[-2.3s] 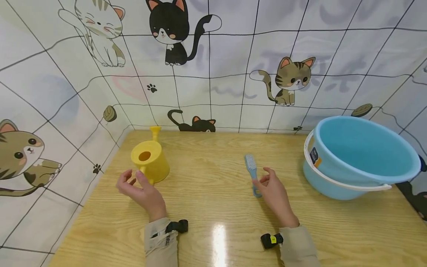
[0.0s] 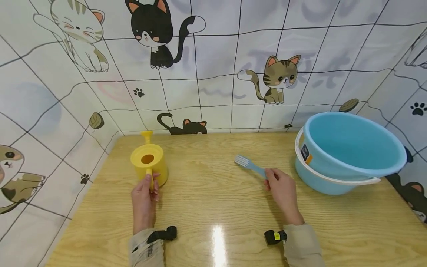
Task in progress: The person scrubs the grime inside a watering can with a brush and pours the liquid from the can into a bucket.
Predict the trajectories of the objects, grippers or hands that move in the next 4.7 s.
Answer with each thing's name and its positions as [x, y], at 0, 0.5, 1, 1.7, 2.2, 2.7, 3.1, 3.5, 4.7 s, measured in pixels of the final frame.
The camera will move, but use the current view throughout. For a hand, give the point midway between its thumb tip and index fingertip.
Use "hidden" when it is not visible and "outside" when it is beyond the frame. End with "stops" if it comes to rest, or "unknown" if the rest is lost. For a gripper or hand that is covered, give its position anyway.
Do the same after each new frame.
yellow watering can: [149, 163] [153, 162] [163, 160] [178, 159] [186, 159] [194, 159] [197, 160] [197, 161] [199, 163]
light blue scrub brush: [254, 168] [256, 167] [252, 164] [252, 159] [250, 157] [245, 155] [234, 160] [231, 163] [228, 166]
left hand: [156, 175] [163, 177] [172, 176] [186, 178] [196, 179] [205, 179] [211, 182] [214, 183] [216, 186]
right hand: [268, 171] [271, 167] [271, 167] [271, 166] [270, 164] [267, 163] [256, 165] [254, 164] [249, 165]

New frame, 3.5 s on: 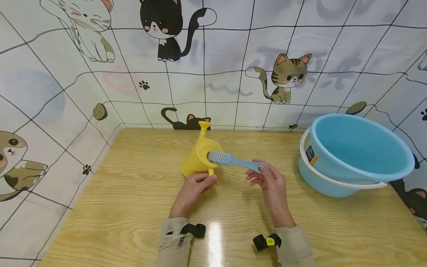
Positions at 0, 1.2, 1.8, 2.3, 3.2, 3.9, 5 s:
light blue scrub brush: [236, 162] [233, 165] [233, 166] [235, 167] [232, 169] stops
left hand: [218, 181] [220, 184] [220, 185] [222, 189] stops
right hand: [260, 163] [254, 164] [252, 171] [255, 171] [249, 178] [247, 178] [243, 177]

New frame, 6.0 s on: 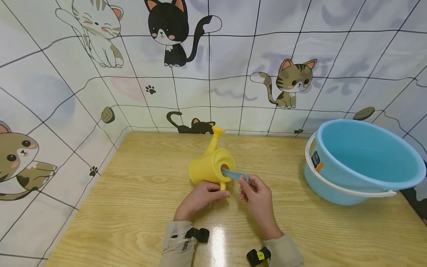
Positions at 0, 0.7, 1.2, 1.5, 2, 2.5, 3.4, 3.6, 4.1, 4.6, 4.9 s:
right hand: [244, 181] [251, 181] [251, 181] [248, 183] [244, 186] [243, 189] [241, 190] [241, 189] [240, 190] stops

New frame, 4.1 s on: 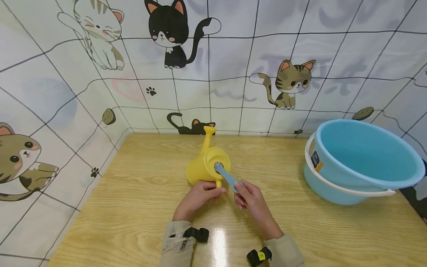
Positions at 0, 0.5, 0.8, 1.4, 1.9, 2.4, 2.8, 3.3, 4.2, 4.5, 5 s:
right hand: [240, 190] [240, 190] [238, 190] [237, 189] [238, 188] [238, 190] [241, 187] [246, 179] stops

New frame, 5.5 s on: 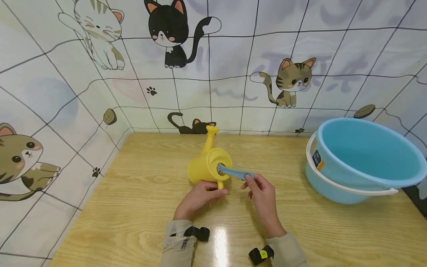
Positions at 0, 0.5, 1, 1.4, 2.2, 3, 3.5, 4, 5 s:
right hand: [248, 178] [245, 180] [242, 179] [246, 177] [249, 178] [247, 178] [248, 178] [237, 183] [243, 180]

